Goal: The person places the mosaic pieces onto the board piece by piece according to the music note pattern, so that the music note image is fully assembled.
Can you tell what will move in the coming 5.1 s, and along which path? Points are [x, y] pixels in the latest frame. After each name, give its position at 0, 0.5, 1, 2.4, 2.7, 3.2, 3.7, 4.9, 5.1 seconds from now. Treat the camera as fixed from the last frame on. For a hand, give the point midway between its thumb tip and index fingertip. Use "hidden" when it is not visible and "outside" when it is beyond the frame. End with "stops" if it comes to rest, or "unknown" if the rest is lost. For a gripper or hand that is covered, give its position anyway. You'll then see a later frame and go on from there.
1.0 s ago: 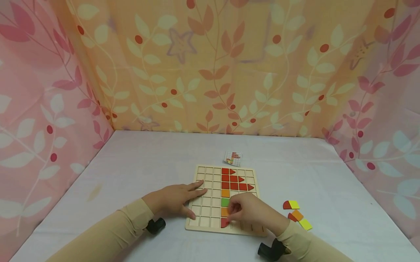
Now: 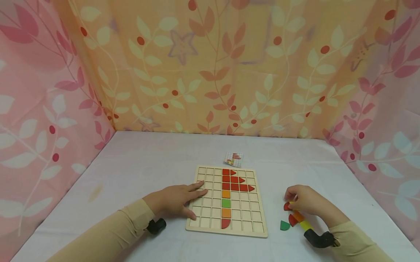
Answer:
red quarter-circle tile: [287, 207] [288, 205] [290, 207] [290, 206] [277, 201] [233, 198] [209, 200] stops
right hand: [287, 207] [288, 208] [289, 208] [290, 211] [277, 203] [233, 197] [209, 198] [206, 204] [206, 205]

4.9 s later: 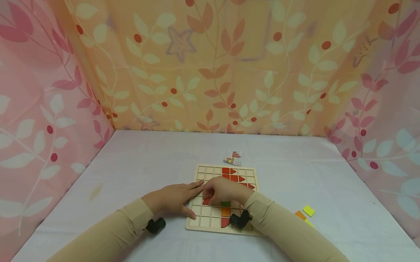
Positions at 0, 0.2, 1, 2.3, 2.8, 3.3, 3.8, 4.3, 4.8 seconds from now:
red quarter-circle tile: [293, 219] [293, 219] [293, 219] [293, 219] [290, 216] [286, 213] [268, 199] [234, 194] [218, 196]
right hand: [206, 204] [206, 204] [227, 191] [290, 217] [291, 218] [287, 217] [269, 203] [236, 194] [219, 196]

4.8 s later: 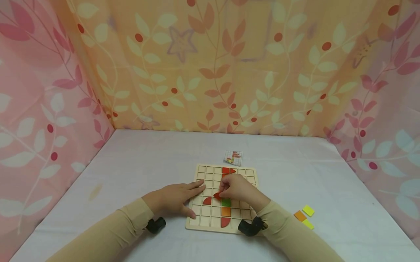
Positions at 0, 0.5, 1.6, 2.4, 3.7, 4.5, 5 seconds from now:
right hand: [220, 196] [217, 199] [217, 204] [220, 197] [287, 210] [300, 219] [297, 216]

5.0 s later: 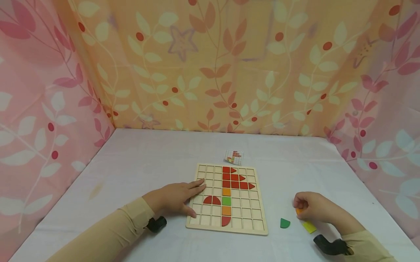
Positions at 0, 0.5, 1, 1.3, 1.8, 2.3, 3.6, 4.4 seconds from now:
orange square tile: [299, 211] [300, 210] [269, 199] [245, 197] [215, 204] [207, 206] [207, 209] [207, 209]
right hand: [298, 215] [299, 214] [269, 199] [245, 196] [216, 202] [206, 203] [231, 194] [297, 201]

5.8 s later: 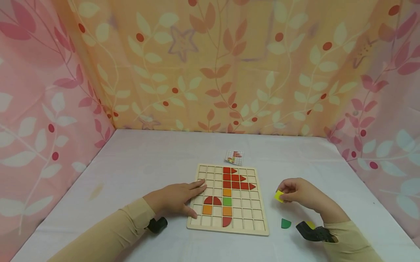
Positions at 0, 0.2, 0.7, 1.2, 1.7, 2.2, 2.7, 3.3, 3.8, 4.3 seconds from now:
yellow square tile: [280, 196] [265, 191] [228, 201] [218, 206] [217, 210] stops
right hand: [278, 198] [264, 192] [229, 200] [219, 205] [217, 209] [220, 206] [249, 197] [295, 212] [310, 229] [308, 224]

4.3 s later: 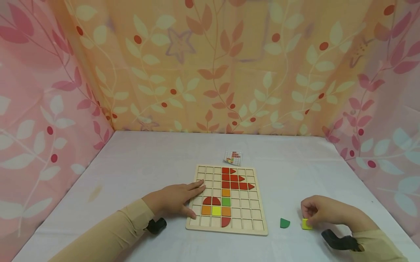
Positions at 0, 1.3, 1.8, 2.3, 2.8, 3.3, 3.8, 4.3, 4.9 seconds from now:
yellow square tile: [306, 223] [220, 210] [216, 214] [216, 221] stops
right hand: [307, 223] [222, 209] [217, 213] [216, 220] [216, 220] [235, 203] [265, 203] [284, 223] [284, 225]

